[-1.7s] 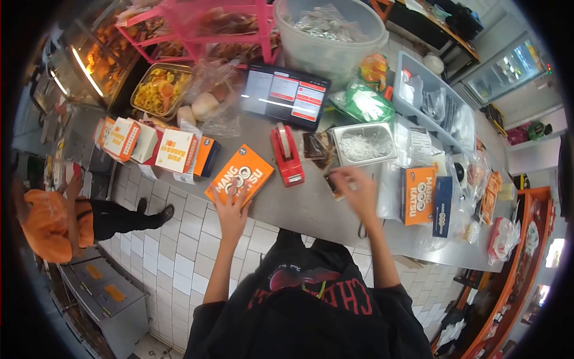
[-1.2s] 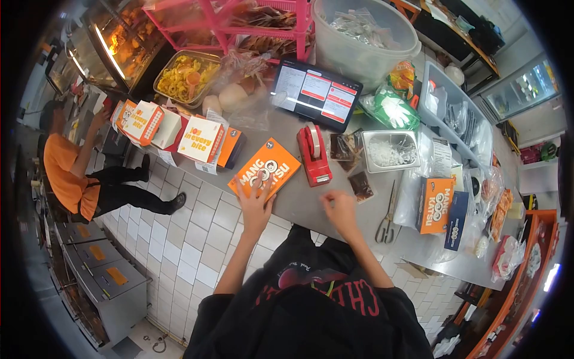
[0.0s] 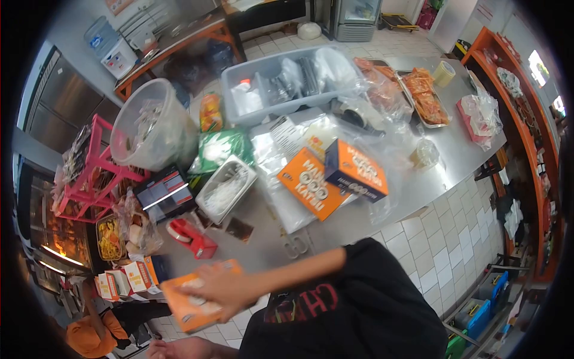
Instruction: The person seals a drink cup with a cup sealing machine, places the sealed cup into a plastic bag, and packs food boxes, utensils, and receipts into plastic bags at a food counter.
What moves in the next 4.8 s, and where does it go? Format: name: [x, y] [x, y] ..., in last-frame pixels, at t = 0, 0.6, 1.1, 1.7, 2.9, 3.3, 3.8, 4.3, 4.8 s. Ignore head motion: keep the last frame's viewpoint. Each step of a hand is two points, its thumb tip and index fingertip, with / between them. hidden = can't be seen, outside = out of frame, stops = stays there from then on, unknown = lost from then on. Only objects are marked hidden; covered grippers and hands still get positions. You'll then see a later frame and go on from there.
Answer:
orange and navy Mang Katsu box: [205, 294] [356, 170] [280, 134] [273, 136] stops
orange and navy Mang Katsu box: [356, 171] [445, 190] [444, 188] [473, 196] [387, 174] [398, 185] [405, 174] [401, 179] [390, 191]
clear plastic carrier bag: [381, 184] [381, 184] [381, 184] [412, 135] [404, 175] [416, 176] [410, 189] [413, 195] [413, 198]
left hand: outside/[153, 347] [361, 162]/[339, 137] [268, 127]/[266, 112] [413, 114]/[416, 107] [435, 216]/[440, 204] [395, 205]/[390, 191] [408, 224]/[405, 229] [405, 209]/[415, 213] [402, 200]/[391, 182]
right hand: [224, 318]/[177, 287] [458, 190]/[463, 150] [459, 188]/[459, 150] [484, 203]/[493, 166] [388, 174]/[407, 149] [407, 170]/[408, 157] [407, 167]/[417, 144] [392, 182]/[411, 156] [390, 200]/[403, 182]

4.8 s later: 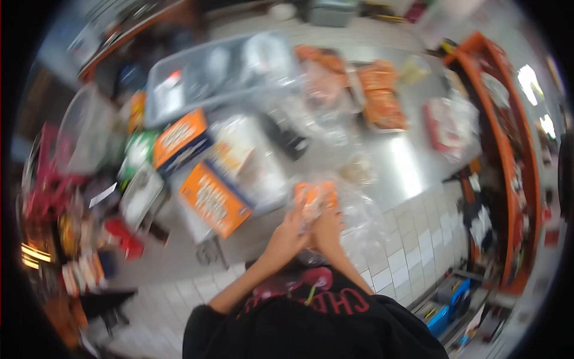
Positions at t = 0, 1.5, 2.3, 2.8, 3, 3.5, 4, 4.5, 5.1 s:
orange and navy Mang Katsu box: [215, 198] [212, 199] [300, 202] [341, 209] [345, 198] [351, 209] [399, 219] [354, 208] [276, 217]
clear plastic carrier bag: [336, 220] [304, 223] [349, 220] [338, 219] [349, 209] [348, 210] [370, 205] [336, 216] [282, 235]
left hand: [307, 230]/[298, 206] [274, 286]/[273, 280] [230, 203]/[238, 198] [305, 241]/[311, 232] [317, 234]/[323, 222] [294, 207]/[295, 193] [295, 189]/[299, 184] [295, 234]/[297, 228] [256, 273]/[260, 272]
right hand: [310, 217]/[330, 198] [201, 219]/[207, 173] [304, 260]/[348, 200] [344, 211]/[353, 184] [345, 198]/[362, 170] [342, 218]/[358, 187] [457, 240]/[463, 235] [335, 205]/[342, 198] [180, 161]/[157, 137]

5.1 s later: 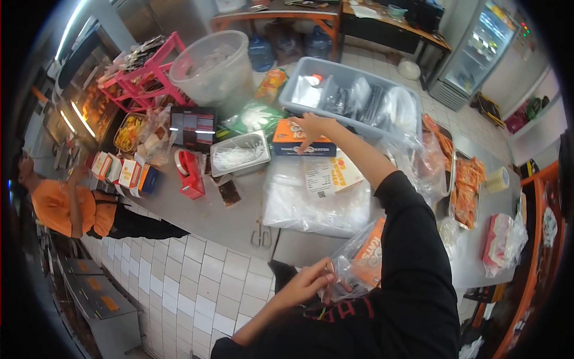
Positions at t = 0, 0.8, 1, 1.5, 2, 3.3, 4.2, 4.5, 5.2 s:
orange and navy Mang Katsu box: [304, 137] [396, 263] [397, 267] [386, 256] stops
small white box with yellow lettering: [342, 170] [342, 170] [342, 170] [342, 170] [394, 164] [409, 269] stops
clear plastic carrier bag: [361, 258] [398, 263] [399, 263] [396, 260] [389, 265] [396, 261] stops
bunch of wrapped black plastic cutlery: hidden hidden hidden hidden hidden hidden [386, 139] [410, 140] [406, 136]
left hand: [332, 276]/[333, 277] [377, 254]/[382, 253] [385, 252]/[391, 247] [382, 288]/[385, 288] [351, 259]/[355, 258] [310, 85]/[309, 85] [366, 137]/[367, 139] [337, 105]/[335, 99] [338, 105]/[336, 103]
right hand: [299, 151]/[288, 119] [378, 282]/[394, 246] [389, 287]/[405, 253] [393, 201]/[387, 165] [407, 199]/[401, 143] [479, 261]/[484, 228] [383, 108]/[378, 114] [412, 117]/[408, 123] [400, 119]/[406, 120]

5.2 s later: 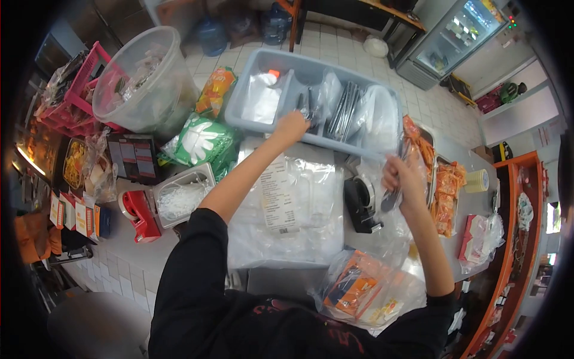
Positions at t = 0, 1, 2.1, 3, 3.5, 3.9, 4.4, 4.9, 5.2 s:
clear plastic carrier bag: [371, 291] [371, 291] [371, 291] [371, 291] [371, 291] [378, 287] [373, 308] [362, 311] [370, 312]
bunch of wrapped black plastic cutlery: [395, 180] [406, 164] [443, 189] [480, 324] [472, 289] [496, 346] [425, 350] [374, 340] [353, 334]
left hand: [302, 115]/[299, 112] [257, 97]/[249, 89] [385, 141]/[382, 137] [338, 122]/[330, 114] [446, 289]/[452, 278] [392, 305]/[389, 291] outside outside outside/[365, 354]
right hand: [389, 157]/[396, 154] [406, 144]/[402, 157] [440, 169]/[445, 171] [481, 313]/[480, 318] [471, 295]/[474, 266] [502, 316]/[506, 304] [359, 332]/[360, 322] [351, 338]/[350, 324] [350, 331]/[352, 321]

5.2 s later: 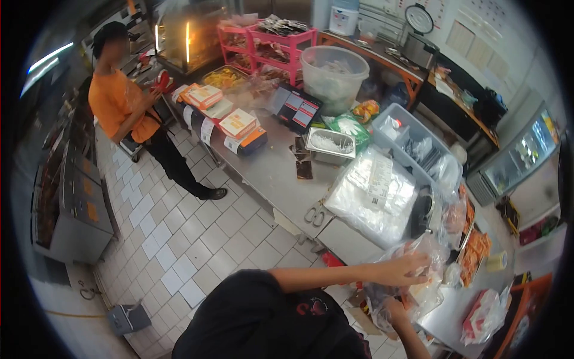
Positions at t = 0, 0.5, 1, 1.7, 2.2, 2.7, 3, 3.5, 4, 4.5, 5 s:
orange and navy Mang Katsu box: [407, 267] [407, 267] [408, 276] [404, 268] [383, 268] [357, 266] [328, 287] [357, 250] [364, 242] [361, 238] [361, 238]
small white box with yellow lettering: [424, 294] [424, 294] [426, 279] [423, 275] [397, 279] [363, 282] [329, 292] [388, 262] [382, 231] [373, 231] [373, 231]
clear plastic carrier bag: [411, 283] [434, 264] [403, 282] [411, 277] [403, 270] [382, 281] [330, 303] [379, 263] [374, 231] [362, 229] [362, 224]
bunch of wrapped black plastic cutlery: [384, 310] [438, 289] [410, 297] hidden hidden hidden hidden hidden hidden hidden hidden
left hand: [424, 278]/[426, 267] [480, 218]/[477, 219] [407, 272]/[415, 251] [422, 304]/[429, 300] [442, 302]/[447, 293] [322, 286]/[329, 272] [325, 247]/[346, 256] [318, 248]/[342, 263] [363, 222]/[363, 195] [360, 232]/[375, 217] [363, 234]/[371, 226]
right hand: [381, 309]/[385, 300] [488, 310]/[496, 309] [428, 316]/[452, 292] [442, 286]/[453, 273] [420, 269]/[426, 254] [364, 286]/[366, 268] [326, 322]/[317, 307] [412, 257]/[409, 252] [364, 232]/[371, 216] [363, 138]/[367, 136] [381, 163]/[381, 159]

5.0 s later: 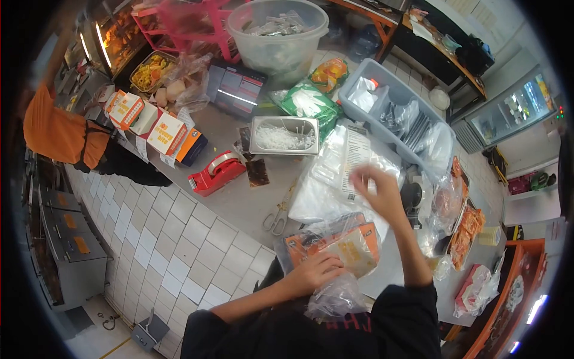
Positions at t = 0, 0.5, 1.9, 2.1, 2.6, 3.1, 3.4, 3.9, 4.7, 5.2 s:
clear plastic carrier bag: [332, 260] [348, 261] [347, 269] [341, 269] [320, 254] stops
long printed receipt: [355, 163] [355, 163] [355, 163] [355, 163] [367, 163] [374, 265] [365, 273] [370, 280] [375, 267] [375, 262]
left hand: [332, 277]/[342, 269] [330, 272]/[335, 263] [338, 273]/[338, 263] [328, 272]/[324, 254] [345, 332]/[352, 318] [382, 245]/[383, 226] [364, 266]/[374, 258] [369, 279]/[377, 266] [364, 278]/[370, 268] [363, 282]/[379, 271]
right hand: [354, 183]/[353, 176] [343, 290]/[348, 282] [358, 274]/[362, 268] [370, 255]/[372, 252] [393, 188]/[394, 177] [389, 295]/[390, 286] [375, 297]/[375, 290] [382, 291]/[379, 290] [412, 234]/[423, 227] [389, 263]/[398, 253]

